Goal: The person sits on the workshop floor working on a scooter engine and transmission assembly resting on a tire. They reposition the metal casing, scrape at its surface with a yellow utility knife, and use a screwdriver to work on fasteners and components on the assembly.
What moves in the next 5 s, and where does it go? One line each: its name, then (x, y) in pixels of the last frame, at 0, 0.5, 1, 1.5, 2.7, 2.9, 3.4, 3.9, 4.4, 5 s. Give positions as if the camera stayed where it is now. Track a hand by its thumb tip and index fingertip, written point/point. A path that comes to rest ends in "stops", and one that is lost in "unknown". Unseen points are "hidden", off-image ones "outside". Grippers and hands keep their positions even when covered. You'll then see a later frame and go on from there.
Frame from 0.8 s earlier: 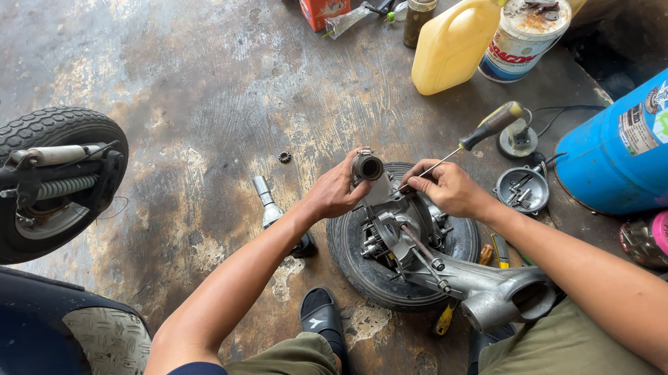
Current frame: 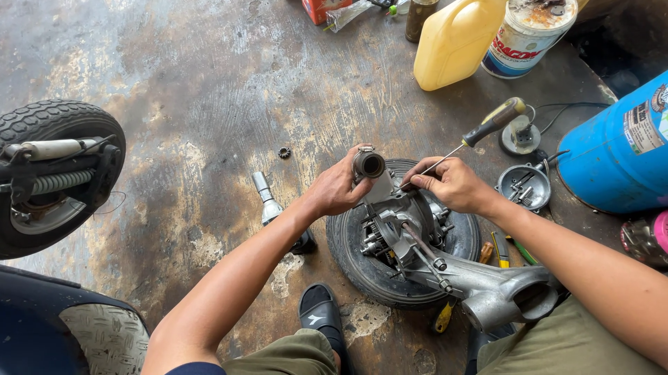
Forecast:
screwdriver with black and yellow handle: (474, 136) (468, 135) (491, 133) (498, 133) (495, 161) (471, 188) (459, 194) (487, 248) (465, 250) (453, 243)
metal scooter engine and transmission assembly: (428, 253) (428, 252) (427, 250) (425, 249) (427, 251) (427, 251) (421, 248) (429, 263) (427, 267) (431, 275)
left hand: (371, 180)/(369, 145) (371, 179)/(368, 144) (381, 193)/(367, 142) (377, 190)/(367, 143) (375, 181)/(360, 147) (369, 179)/(358, 151) (374, 169)/(357, 161) (405, 179)/(366, 169) (404, 183)/(368, 163) (407, 196)/(369, 170)
right hand: (412, 181)/(406, 184) (407, 183)/(403, 185) (423, 166)/(417, 169) (428, 163)/(420, 165) (434, 158)/(418, 158) (438, 154)/(423, 152) (439, 156)/(427, 163) (467, 218)/(465, 233) (452, 266)/(462, 277) (437, 262)/(437, 273)

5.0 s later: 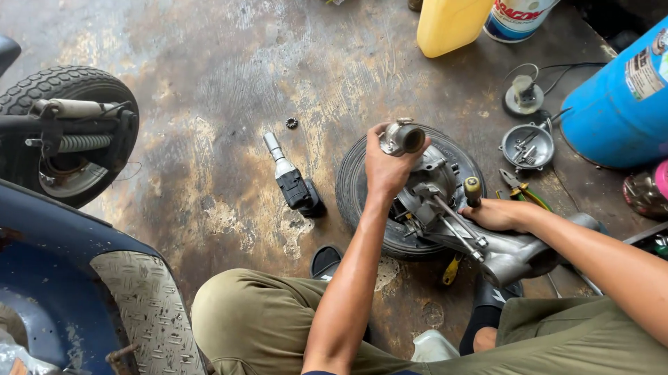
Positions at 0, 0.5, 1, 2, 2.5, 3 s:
screwdriver with black and yellow handle: (473, 194) (460, 205) (468, 213) (430, 204) (442, 208) (452, 213)
metal scooter engine and transmission assembly: (454, 221) (446, 216) (458, 215) (440, 209) (449, 212) (463, 213)
black scooter tire: (410, 192) (412, 192) (415, 190) (416, 188) (421, 190) (429, 187)
left hand: (431, 140)/(393, 124) (430, 134)/(396, 126) (451, 122)/(410, 112) (441, 136)/(401, 118) (448, 137)/(402, 123) (466, 125)/(419, 105)
right hand: (458, 211)/(458, 226) (463, 212)/(461, 225) (479, 226)/(475, 237) (450, 221)/(452, 229) (457, 223)/(460, 235) (468, 223)/(468, 219)

